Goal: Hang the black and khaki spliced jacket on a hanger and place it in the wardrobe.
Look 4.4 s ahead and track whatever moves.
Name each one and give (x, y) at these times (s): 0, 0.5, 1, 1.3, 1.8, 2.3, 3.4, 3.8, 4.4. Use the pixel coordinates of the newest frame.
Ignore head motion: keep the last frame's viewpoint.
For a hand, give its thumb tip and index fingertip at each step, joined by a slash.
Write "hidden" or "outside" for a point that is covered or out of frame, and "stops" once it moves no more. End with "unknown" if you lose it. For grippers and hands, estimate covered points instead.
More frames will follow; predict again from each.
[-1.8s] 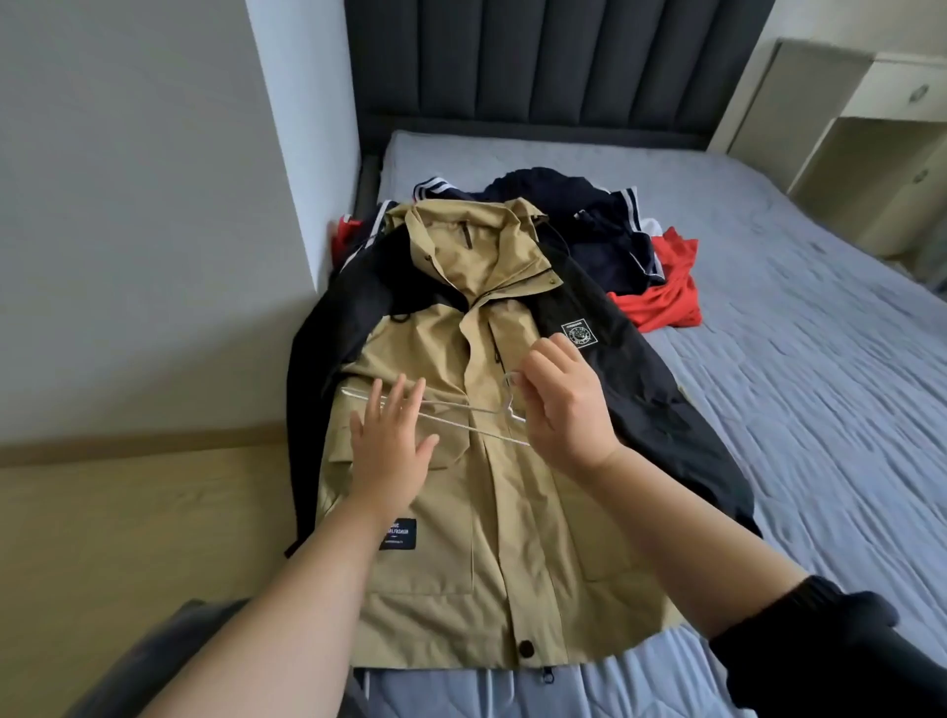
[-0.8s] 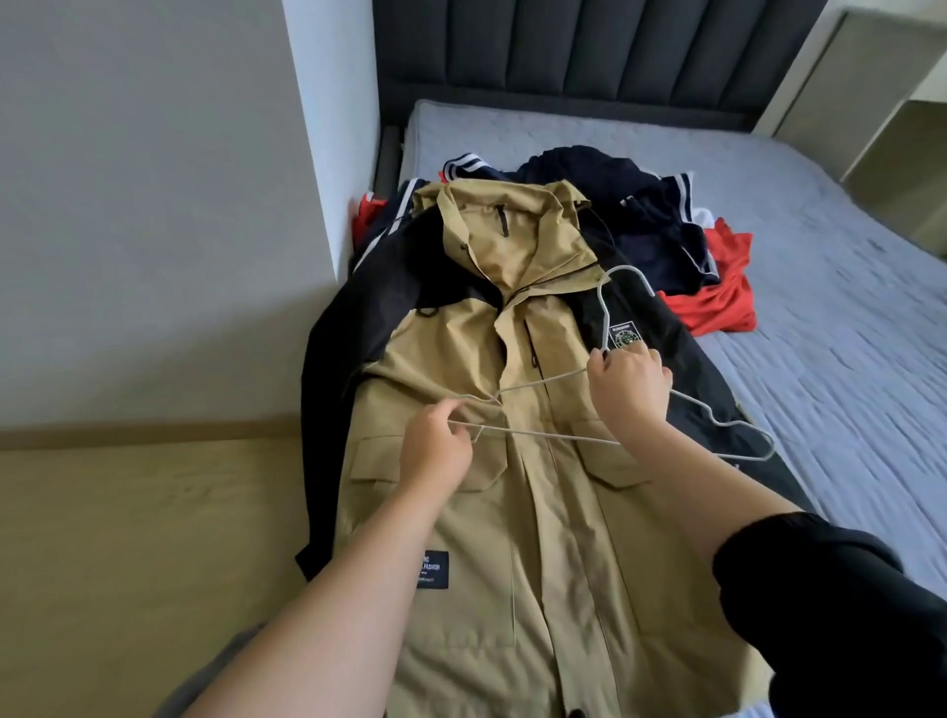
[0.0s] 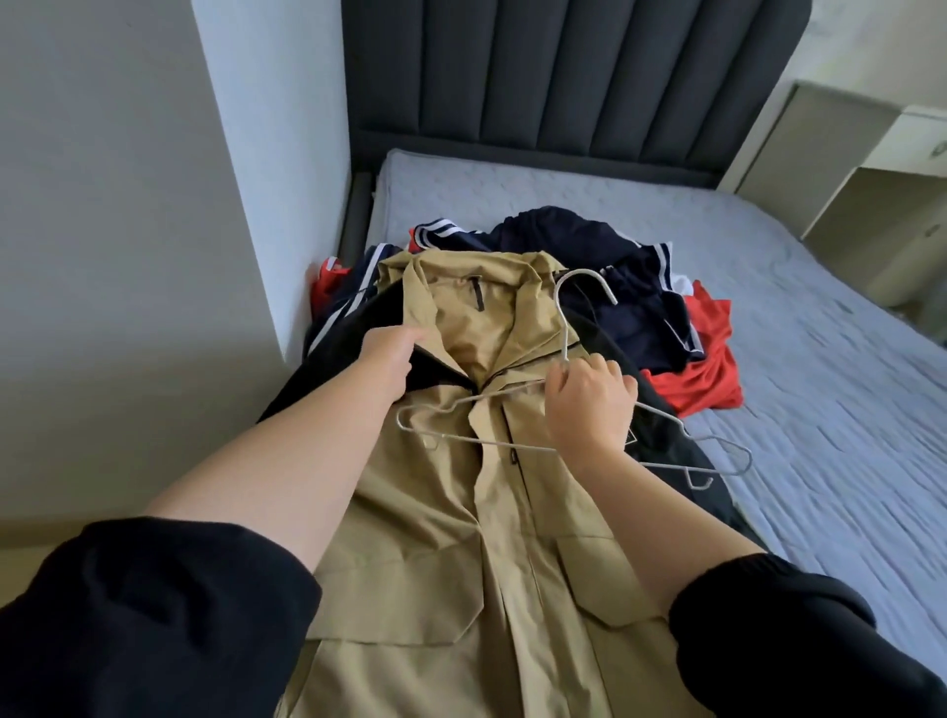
black and khaki jacket: (496, 503) (505, 537) outside outside outside outside outside outside outside
white wire hanger: (562, 400) (636, 379) (628, 436) (599, 487) (539, 415) (435, 475) (446, 506) (361, 476) (346, 461)
left hand: (427, 335)/(419, 333) (383, 325)/(376, 321) (529, 405)/(556, 423) (543, 644)/(559, 680) (458, 526)/(443, 436) (382, 508)/(372, 501) (399, 545)/(415, 539) (295, 501)/(287, 497) (272, 526)/(293, 519)
right hand: (564, 361)/(563, 391) (674, 334)/(662, 381) (611, 403)/(608, 455) (608, 362)/(573, 465) (479, 438)/(522, 507) (598, 439)/(607, 386) (560, 501)/(547, 491) (712, 417)/(683, 416) (503, 467)/(474, 490)

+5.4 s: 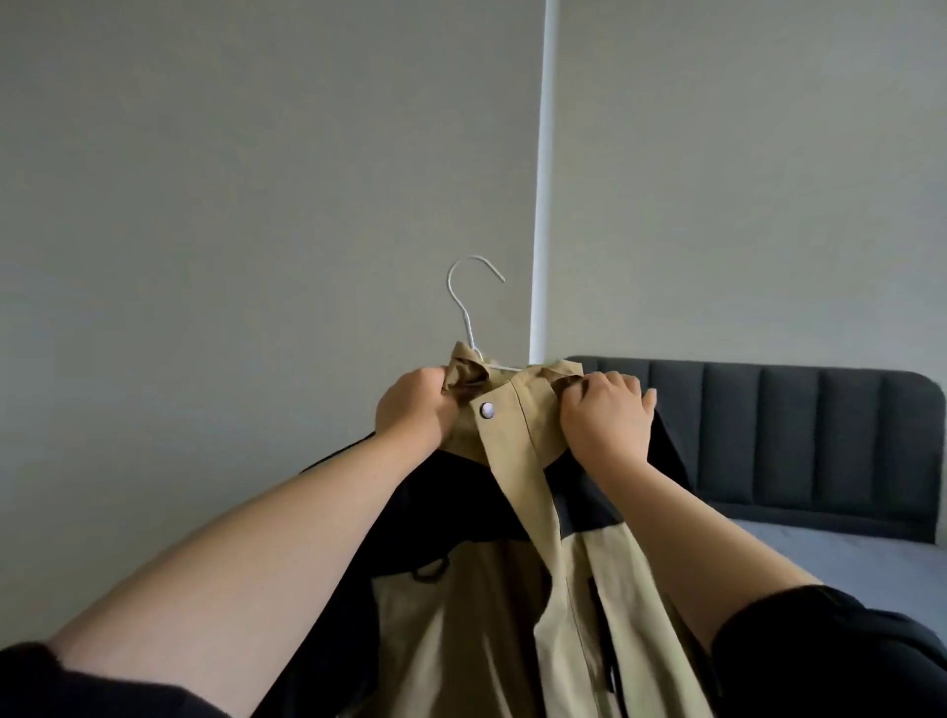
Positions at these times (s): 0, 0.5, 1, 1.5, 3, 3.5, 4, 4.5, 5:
black and khaki jacket: (511, 570) (323, 554) (187, 628) (65, 670) outside (171, 709) outside outside outside
white wire hanger: (478, 360) (368, 363) (228, 417) (148, 443) (250, 459) (237, 445) (249, 456) (244, 486) (256, 497)
left hand: (463, 378)/(453, 398) (317, 354)/(293, 382) (167, 437)/(154, 462) (66, 443)/(69, 455) (176, 473)/(139, 501) (164, 458)/(137, 484) (161, 475)/(140, 486) (168, 492)/(137, 527) (181, 527)/(166, 542)
right hand: (582, 385)/(579, 396) (436, 376)/(452, 388) (232, 412)/(230, 427) (212, 449)/(229, 488) (306, 440)/(320, 463) (253, 453)/(241, 456) (263, 482)/(284, 481) (280, 501)/(297, 524) (291, 511)/(312, 535)

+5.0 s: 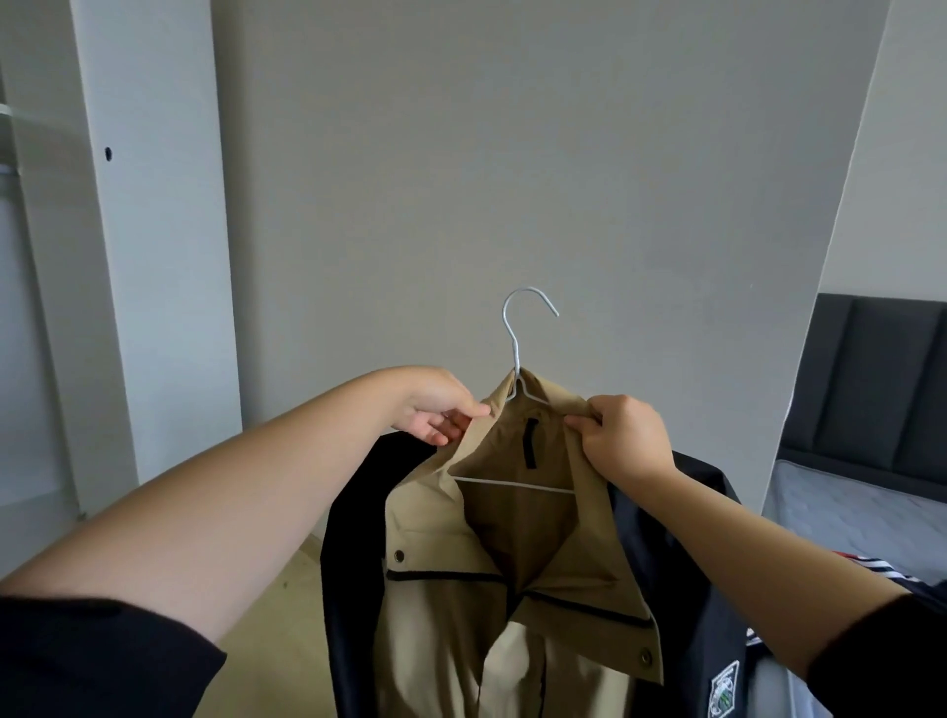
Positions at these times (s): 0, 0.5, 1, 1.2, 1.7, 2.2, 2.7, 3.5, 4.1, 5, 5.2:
black and khaki jacket: (518, 600) (528, 587) (651, 542) (829, 463) outside outside outside outside outside outside outside
white wire hanger: (518, 400) (547, 385) (696, 283) outside outside outside outside stops
left hand: (488, 411)/(483, 421) (505, 374)/(505, 379) (598, 309)/(570, 328) (770, 152)/(723, 171) outside outside/(929, 687) outside outside outside outside outside
right hand: (572, 414)/(601, 439) (603, 394)/(625, 419) (778, 287)/(769, 308) outside outside outside outside outside outside outside outside

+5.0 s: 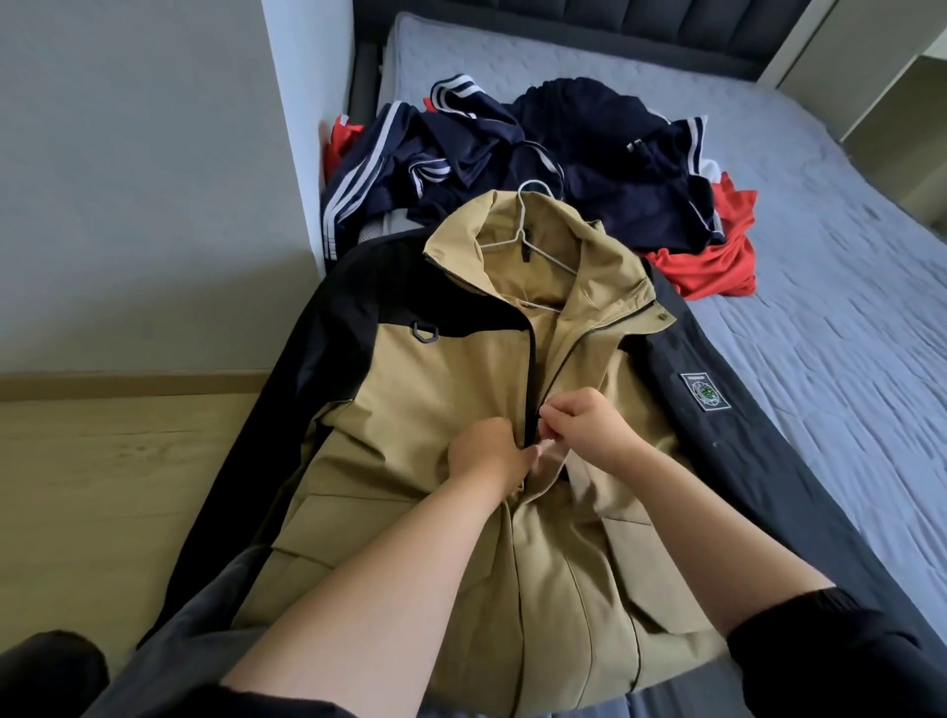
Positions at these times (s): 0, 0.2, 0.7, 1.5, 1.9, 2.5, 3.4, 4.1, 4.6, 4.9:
black and khaki jacket: (533, 474) (534, 470) (529, 468) (513, 467) (511, 468) (509, 469) (498, 447) (494, 433) (490, 431) (484, 433)
white wire hanger: (522, 247) (522, 247) (522, 247) (522, 247) (522, 247) (522, 247) (522, 247) (522, 247) (522, 247) (479, 227)
left hand: (538, 438)/(510, 451) (524, 443)/(514, 456) (551, 399)/(517, 403) (480, 422)/(480, 426) (536, 365)/(510, 357) (491, 364)/(493, 371) (467, 342)/(478, 354) (485, 351)/(494, 300) (483, 378)/(465, 318) (483, 370)/(470, 316)
right hand: (543, 407)/(546, 438) (558, 395)/(567, 425) (563, 335)/(571, 366) (586, 301)/(573, 332) (573, 277)/(564, 312) (564, 305)/(566, 341) (574, 274)/(567, 276) (546, 289)/(564, 293) (550, 264)/(544, 250) (514, 268)/(516, 258)

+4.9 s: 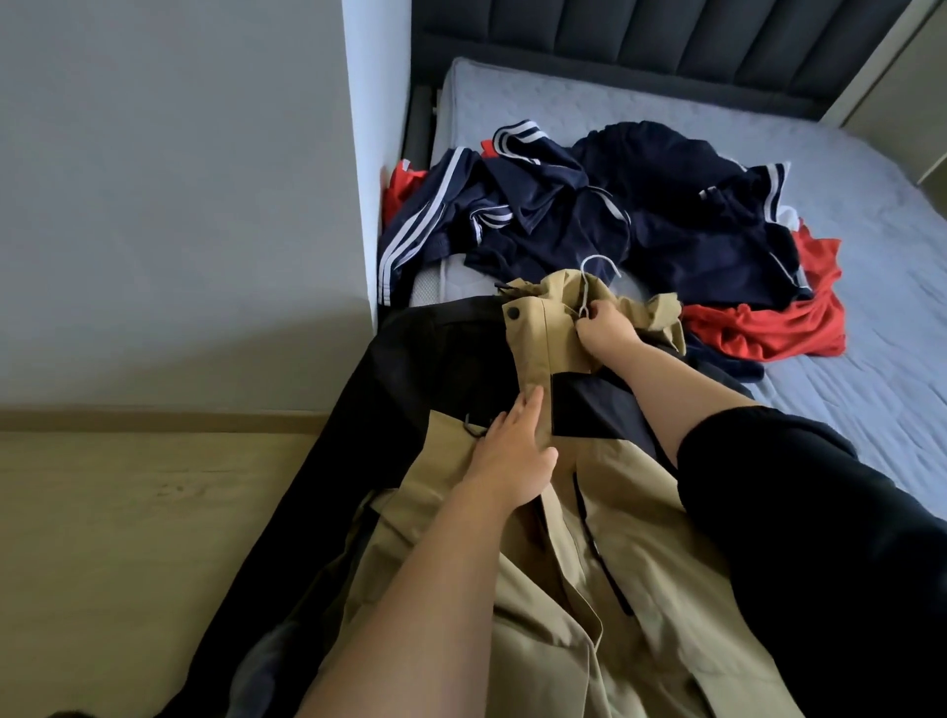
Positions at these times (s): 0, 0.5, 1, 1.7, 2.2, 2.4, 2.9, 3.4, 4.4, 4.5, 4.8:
black and khaki jacket: (547, 511) (561, 497) (586, 410) hidden hidden hidden hidden hidden hidden hidden hidden
white wire hanger: (584, 308) (709, 193) hidden hidden hidden hidden hidden hidden hidden hidden hidden
left hand: (552, 442)/(537, 380) (594, 404)/(558, 334) (690, 219)/(597, 42) unknown
right hand: (584, 326)/(583, 313) (611, 274)/(605, 279) outside unknown

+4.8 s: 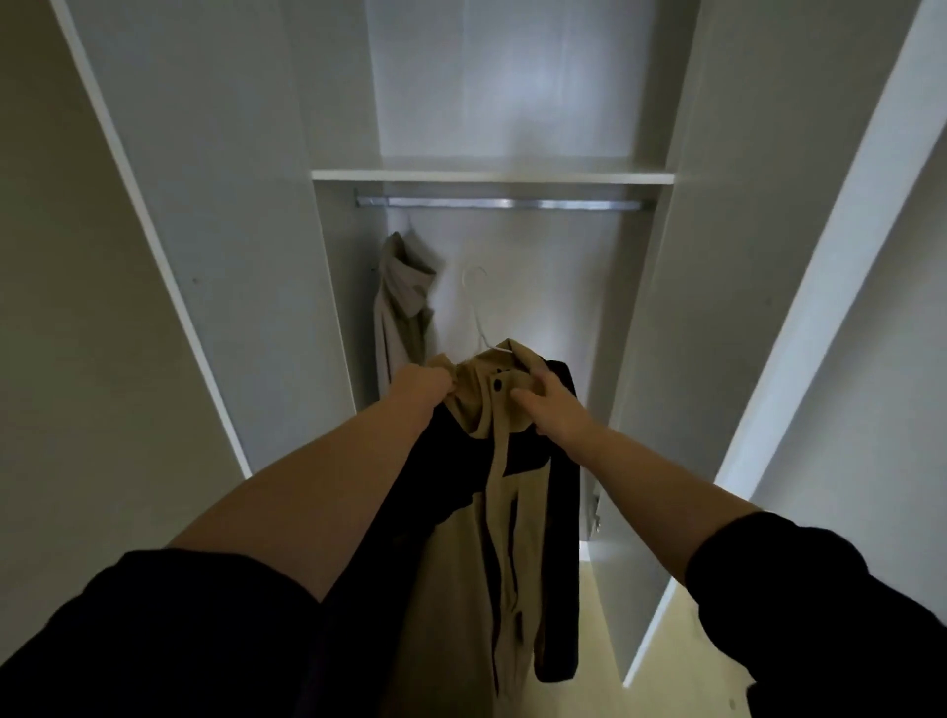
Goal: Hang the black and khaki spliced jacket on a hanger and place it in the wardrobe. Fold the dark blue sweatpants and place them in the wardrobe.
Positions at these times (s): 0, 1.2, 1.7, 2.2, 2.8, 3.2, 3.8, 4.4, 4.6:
black and khaki jacket: (466, 533) hidden (415, 302) (436, 283) hidden hidden hidden hidden hidden
white wire hanger: (482, 343) hidden (432, 232) (434, 225) hidden hidden hidden hidden hidden
right hand: (512, 387)/(524, 362) (442, 256)/(437, 247) (459, 264)/(462, 263) (513, 260)/(526, 248) (738, 337)/(775, 319) unknown

